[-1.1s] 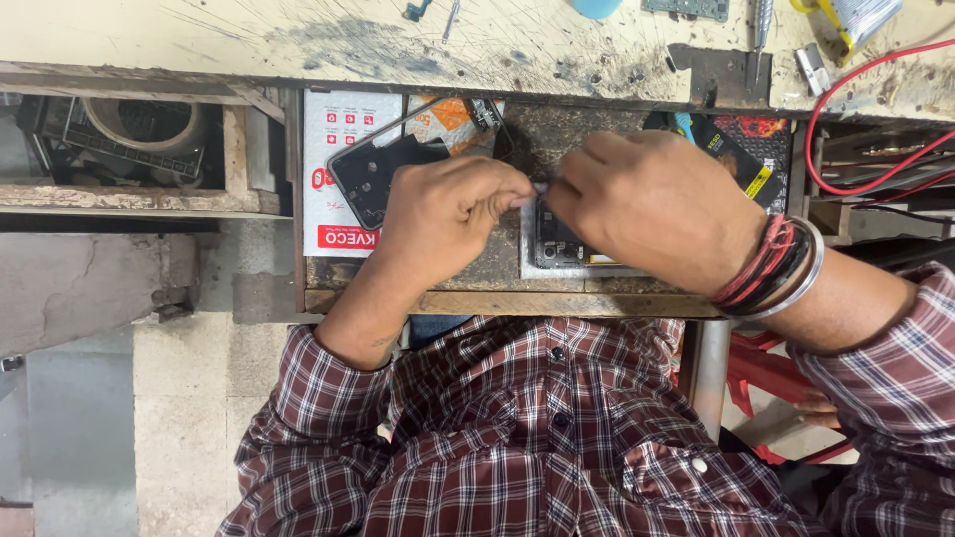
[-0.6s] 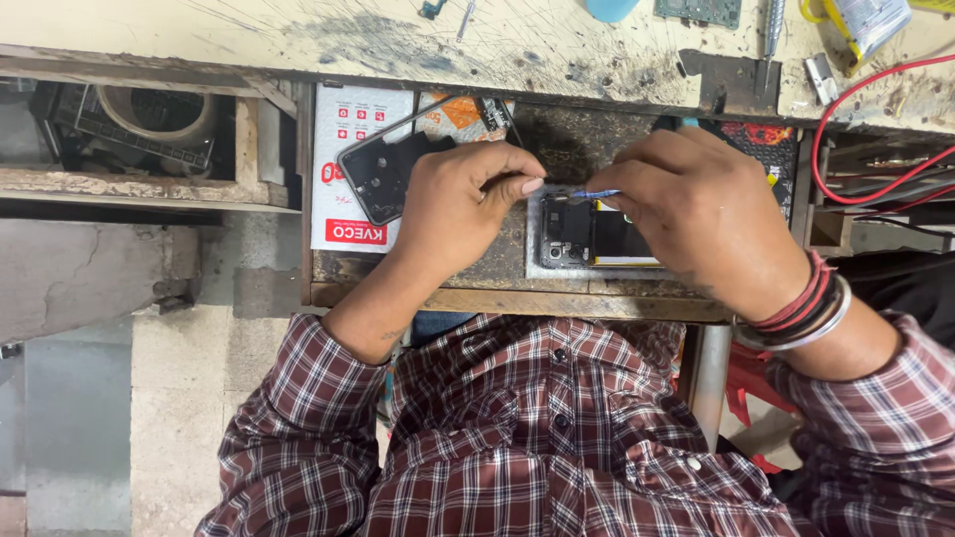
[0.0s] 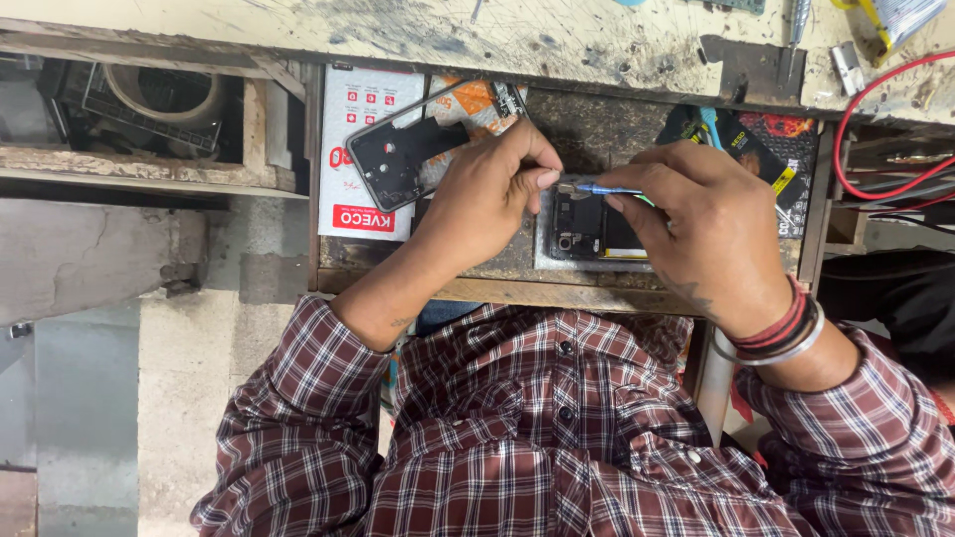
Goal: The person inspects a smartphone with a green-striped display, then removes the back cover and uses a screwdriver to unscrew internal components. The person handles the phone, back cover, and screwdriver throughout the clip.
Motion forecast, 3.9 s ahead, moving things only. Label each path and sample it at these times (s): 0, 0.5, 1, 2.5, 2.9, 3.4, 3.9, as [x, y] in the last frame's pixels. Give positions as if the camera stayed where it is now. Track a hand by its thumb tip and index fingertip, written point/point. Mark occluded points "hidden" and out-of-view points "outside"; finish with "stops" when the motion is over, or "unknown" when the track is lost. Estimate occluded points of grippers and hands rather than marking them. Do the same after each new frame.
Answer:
small blue screwdriver: [609, 191] [598, 233] hidden hidden hidden hidden hidden
left hand: [551, 171]/[542, 168] [546, 188]/[565, 187] [553, 198]/[563, 192] [547, 197]/[571, 178] [538, 192]/[569, 172] [532, 194]/[559, 173] [567, 186]/[560, 176]
right hand: [614, 198]/[611, 178] [639, 245]/[606, 223] [607, 245]/[616, 233] [612, 238]/[599, 220] [609, 239]/[600, 228] [608, 246]/[598, 232] [640, 244]/[593, 217]

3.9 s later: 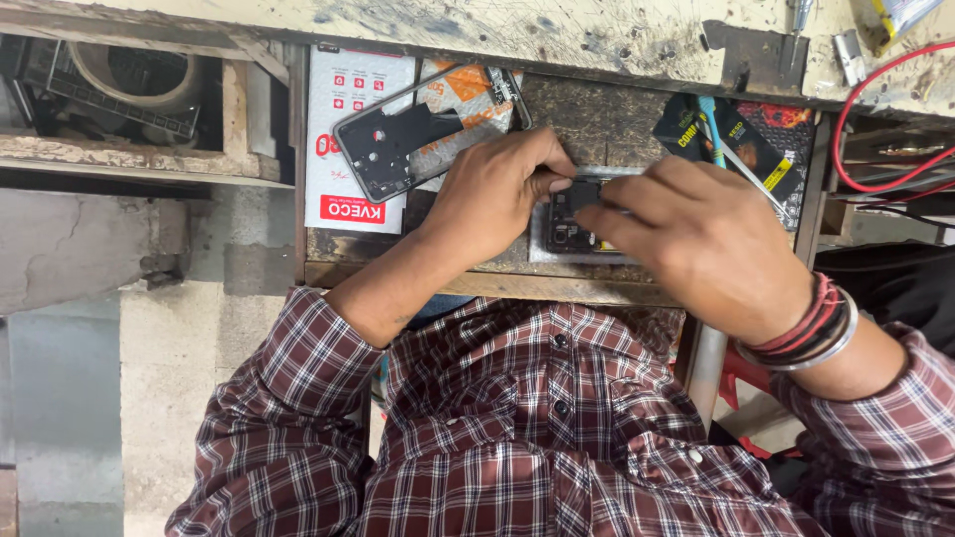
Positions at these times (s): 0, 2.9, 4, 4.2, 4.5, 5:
small blue screwdriver: hidden [698, 220] [610, 259] [602, 257] [591, 254] hidden
left hand: [561, 177]/[554, 167] [871, 47]/[883, 31] [583, 205]/[590, 176] [584, 204]/[592, 176] [578, 181]/[592, 178] [582, 181]/[592, 177]
right hand: [636, 237]/[589, 210] [688, 222]/[706, 209] [645, 286]/[618, 249] [626, 301]/[607, 269] [633, 278]/[643, 278] [631, 276]/[649, 272]

